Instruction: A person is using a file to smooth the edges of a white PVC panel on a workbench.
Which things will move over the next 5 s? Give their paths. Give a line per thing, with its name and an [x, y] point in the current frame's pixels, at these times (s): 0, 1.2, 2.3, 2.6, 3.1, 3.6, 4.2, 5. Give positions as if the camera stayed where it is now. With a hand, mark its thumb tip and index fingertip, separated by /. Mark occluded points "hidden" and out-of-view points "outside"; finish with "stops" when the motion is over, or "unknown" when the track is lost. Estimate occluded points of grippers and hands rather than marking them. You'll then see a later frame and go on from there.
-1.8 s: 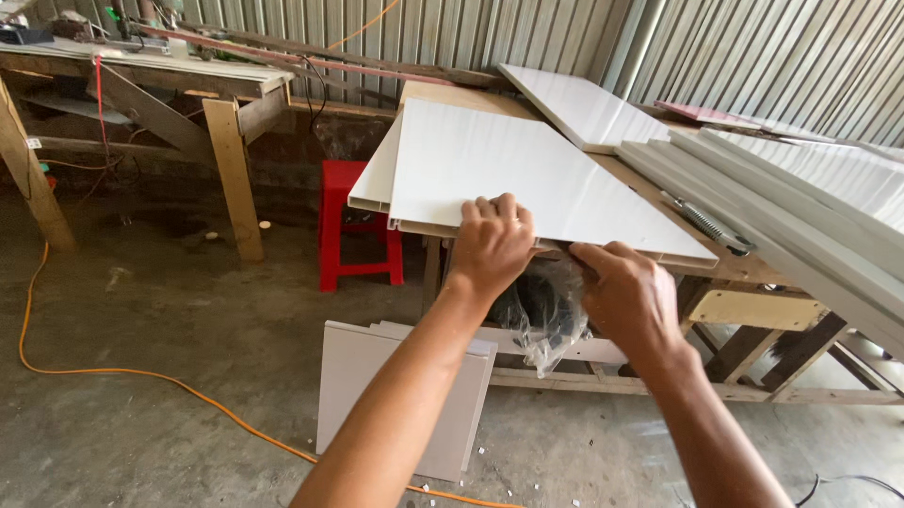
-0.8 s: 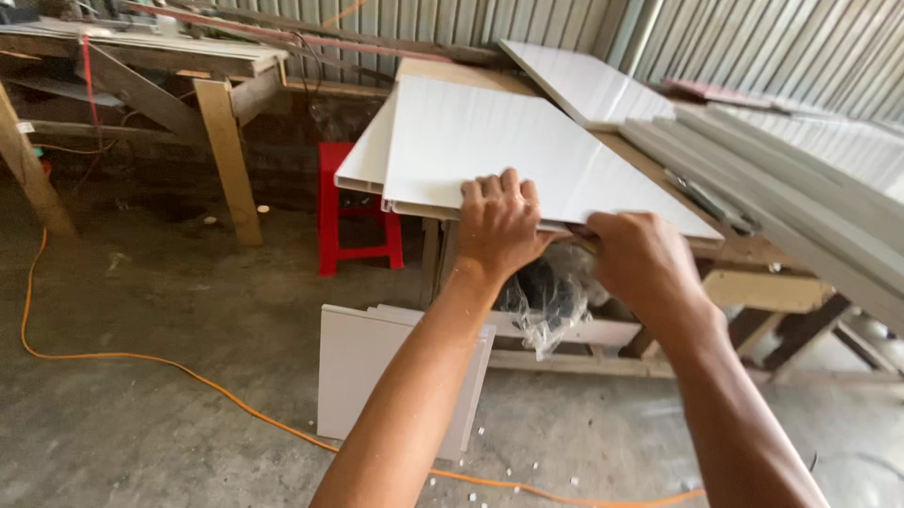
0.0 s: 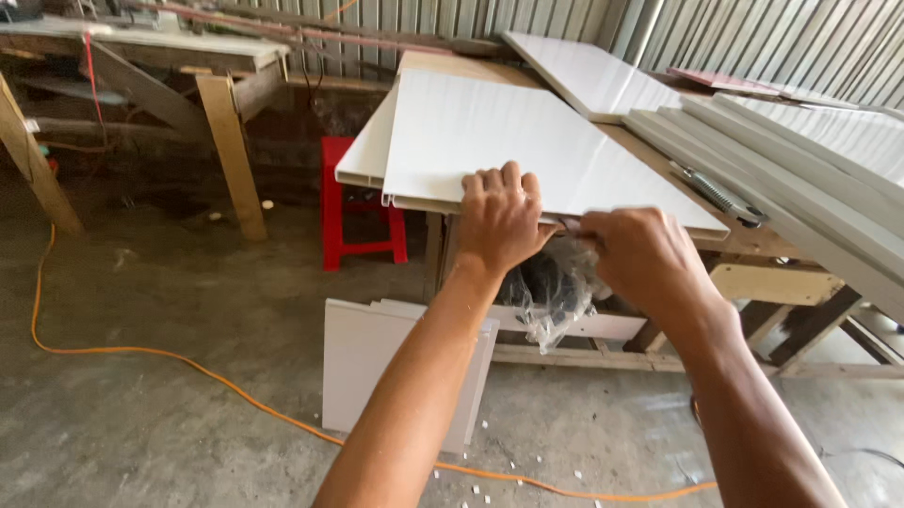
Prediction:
small dark brown sanding file: [572, 226] [569, 221] [635, 243] [591, 241] [579, 232] [573, 233] stops
left hand: [555, 222]/[518, 203] [572, 228]/[520, 203] [560, 230]/[515, 199] [562, 224]/[518, 202] [546, 217]/[521, 200] [541, 217]/[521, 199] [542, 219]/[519, 196] [436, 206]/[450, 194]
right hand: [600, 251]/[576, 250] [595, 240]/[569, 239] [633, 262]/[621, 270] [605, 247]/[594, 250] [587, 238]/[583, 237] [584, 239]/[582, 244] [579, 226]/[577, 228] [574, 231]/[574, 234]

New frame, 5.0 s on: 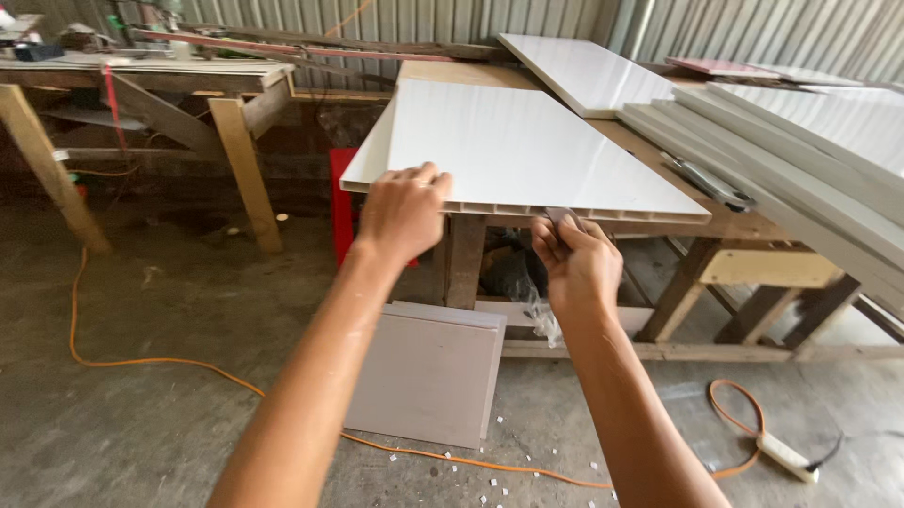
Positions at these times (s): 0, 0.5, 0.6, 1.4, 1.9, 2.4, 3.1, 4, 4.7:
white PVC panel: [501, 147] [517, 147] [522, 147] [504, 143] [508, 146] [471, 148] [480, 145] stops
small dark brown sanding file: [561, 223] [542, 230] [499, 233] [766, 161] [485, 231] [459, 213] [442, 218] [438, 209] [438, 207]
left hand: [437, 203]/[451, 192] [452, 210]/[442, 183] [470, 213]/[458, 192] [452, 207]/[426, 182] [436, 198]/[429, 189] [430, 199]/[427, 191] [430, 222]/[426, 188] [424, 208]/[426, 190] [450, 220]/[425, 187]
right hand: [566, 225]/[566, 228] [534, 249]/[541, 220] [505, 258]/[491, 239] [771, 180]/[765, 171] [506, 232]/[482, 235] [478, 219]/[463, 217] [451, 223]/[444, 210] [448, 217]/[443, 207] [448, 213]/[446, 202]

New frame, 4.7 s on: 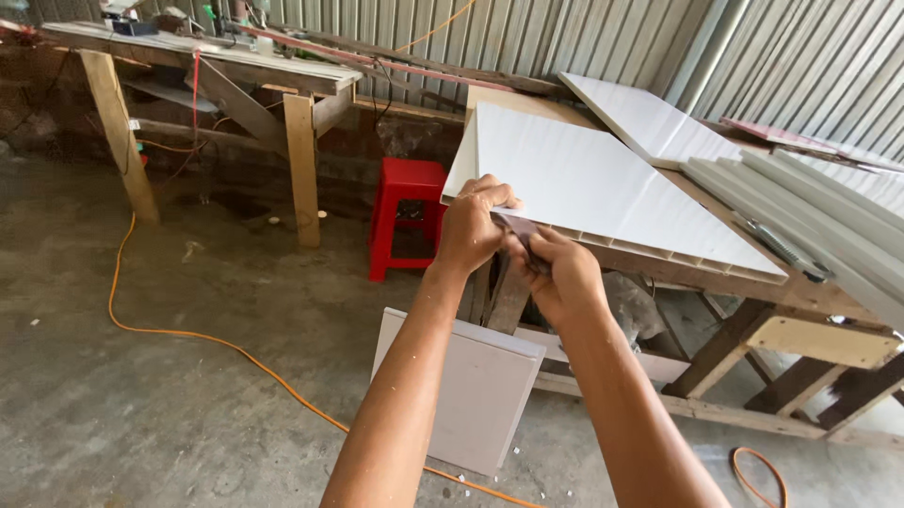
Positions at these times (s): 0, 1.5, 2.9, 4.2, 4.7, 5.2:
left hand: [541, 249]/[521, 215] [521, 226]/[516, 218] [516, 230]/[514, 219] [522, 227]/[516, 219] stops
right hand: [535, 241]/[529, 230] [563, 253]/[541, 245] [553, 247]/[517, 237] [550, 242]/[542, 251] [546, 243]/[539, 241] [534, 246]/[532, 250]

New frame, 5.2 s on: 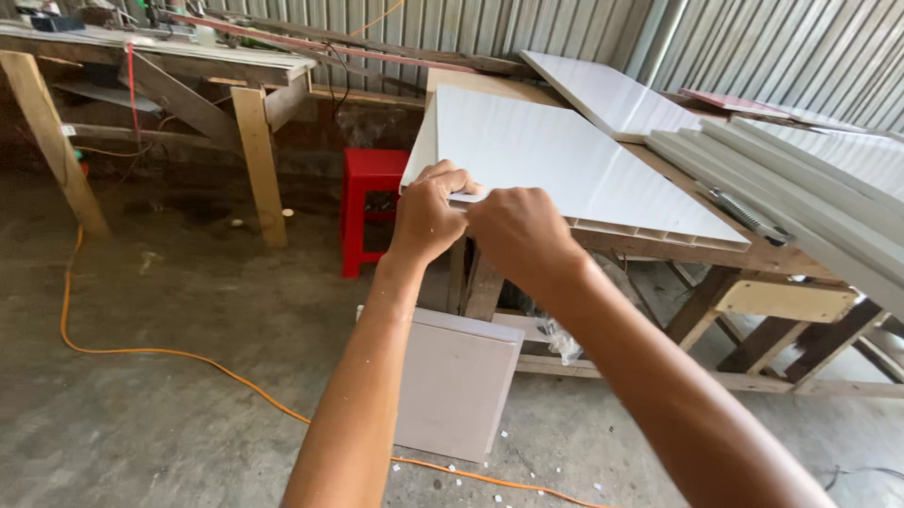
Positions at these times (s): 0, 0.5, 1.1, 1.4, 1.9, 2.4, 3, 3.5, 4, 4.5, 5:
white PVC panel: [551, 159] [553, 157] [557, 153] [562, 157] [570, 157] [570, 156] [574, 156] [571, 157] [551, 160] stops
small dark brown sanding file: hidden hidden [653, 184] [659, 187] [652, 187] [658, 188] [652, 193] [679, 195] [622, 240] [606, 234] [593, 230]
left hand: [483, 209]/[477, 211] [486, 206]/[481, 204] [460, 185]/[479, 188] [463, 226]/[467, 224] [470, 223]/[470, 229] [538, 244]/[536, 256] [572, 268]/[581, 235] [585, 240]/[598, 208] [589, 232]/[566, 207] [604, 233]/[565, 213] [594, 227]/[564, 211]
right hand: [500, 233]/[499, 238] [501, 228]/[503, 244] [659, 212]/[655, 177] [666, 220]/[657, 187] [654, 218]/[652, 187] [655, 216]/[652, 189] [659, 217]/[649, 196] [687, 228]/[677, 199] [655, 274]/[632, 257] [644, 268]/[607, 252] [629, 261]/[605, 256]

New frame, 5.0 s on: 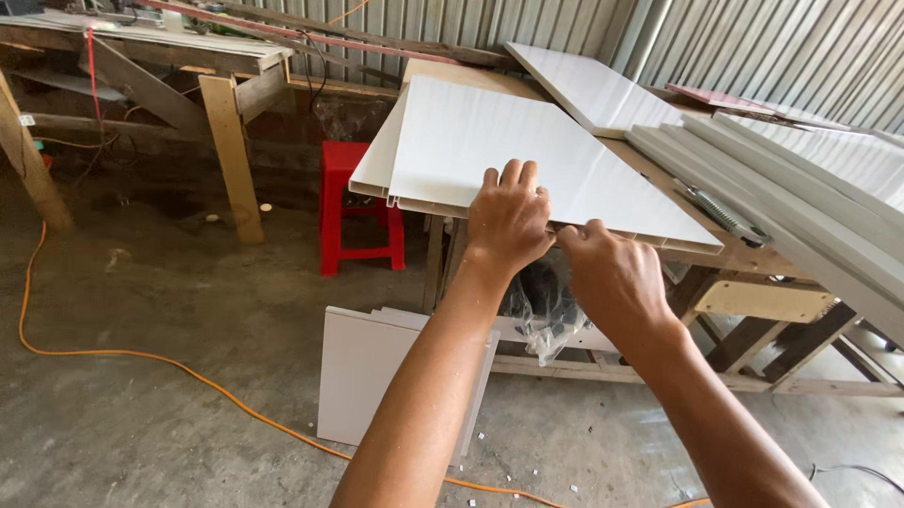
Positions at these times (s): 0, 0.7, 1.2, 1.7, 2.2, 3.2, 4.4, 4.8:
white PVC panel: [511, 155] [513, 154] [521, 153] [525, 148] [527, 154] [628, 193] outside outside
small dark brown sanding file: [561, 230] [571, 234] hidden hidden hidden hidden hidden outside
left hand: [563, 227]/[532, 209] [566, 237]/[535, 208] [550, 208]/[485, 228] [399, 185]/[402, 216] [384, 187]/[385, 211] [367, 227]/[378, 248] outside [647, 220]/[602, 193]
right hand: [598, 264]/[574, 259] [618, 268]/[581, 251] [742, 288]/[711, 228] [715, 221]/[664, 253] [715, 233]/[679, 265] outside outside outside

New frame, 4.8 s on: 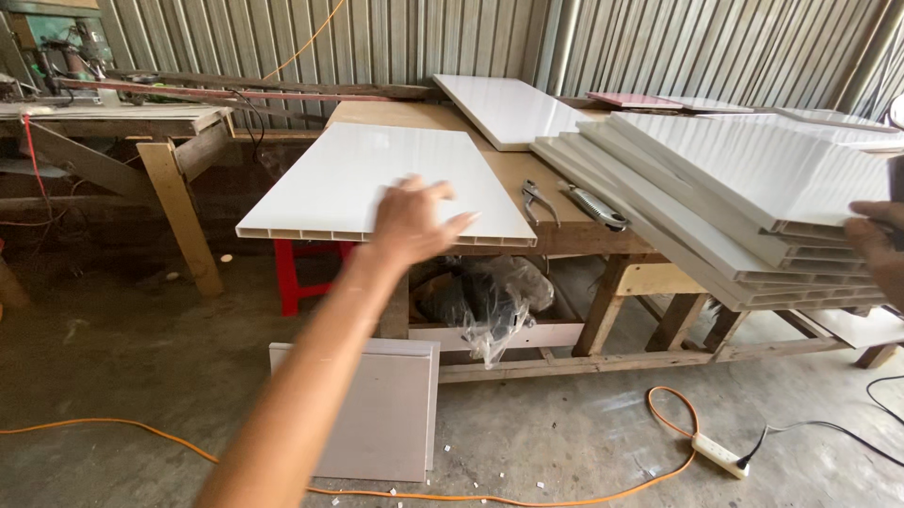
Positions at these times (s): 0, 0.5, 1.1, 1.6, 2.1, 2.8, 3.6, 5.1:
white PVC panel: [393, 175] [393, 175] [382, 176] [389, 177] [383, 177] [386, 178] [383, 179] [373, 182]
small dark brown sanding file: [897, 190] [708, 193] [561, 196] hidden hidden [564, 209] stops
metal pliers: [538, 203] [538, 203] [538, 203] [535, 193] [541, 191] [632, 254] [568, 274] [561, 263]
left hand: [484, 222]/[456, 204] [413, 271]/[400, 216] [407, 242]/[409, 219] [405, 243]/[407, 220] [408, 242]/[408, 220] [415, 237]/[422, 227] [463, 232]/[461, 211] [461, 233]/[462, 219]
right hand: [846, 217]/[847, 205] [642, 254]/[627, 141] [557, 195]/[543, 178] [524, 208]/[532, 205] [538, 210]/[553, 211] [634, 294]/[613, 315] [581, 332]/[581, 300] [580, 306]/[592, 292]

